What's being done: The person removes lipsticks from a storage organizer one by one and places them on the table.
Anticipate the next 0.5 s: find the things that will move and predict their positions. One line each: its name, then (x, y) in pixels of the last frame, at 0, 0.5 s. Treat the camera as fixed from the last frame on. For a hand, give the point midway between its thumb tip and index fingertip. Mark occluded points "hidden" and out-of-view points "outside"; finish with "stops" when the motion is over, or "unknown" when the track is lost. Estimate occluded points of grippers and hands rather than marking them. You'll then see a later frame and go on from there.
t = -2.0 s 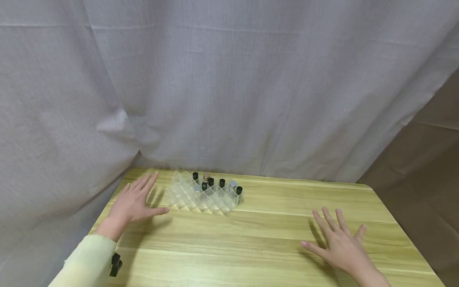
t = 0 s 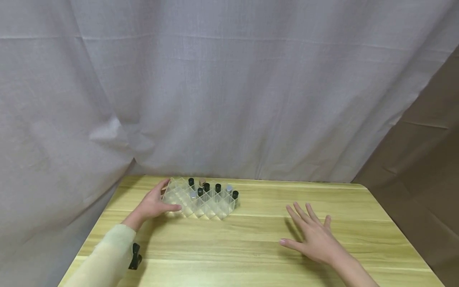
right hand: (290, 222) (278, 218)

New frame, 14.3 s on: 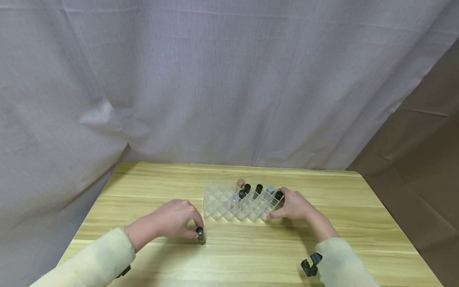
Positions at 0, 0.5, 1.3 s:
left hand: (206, 233) (209, 230) (213, 207)

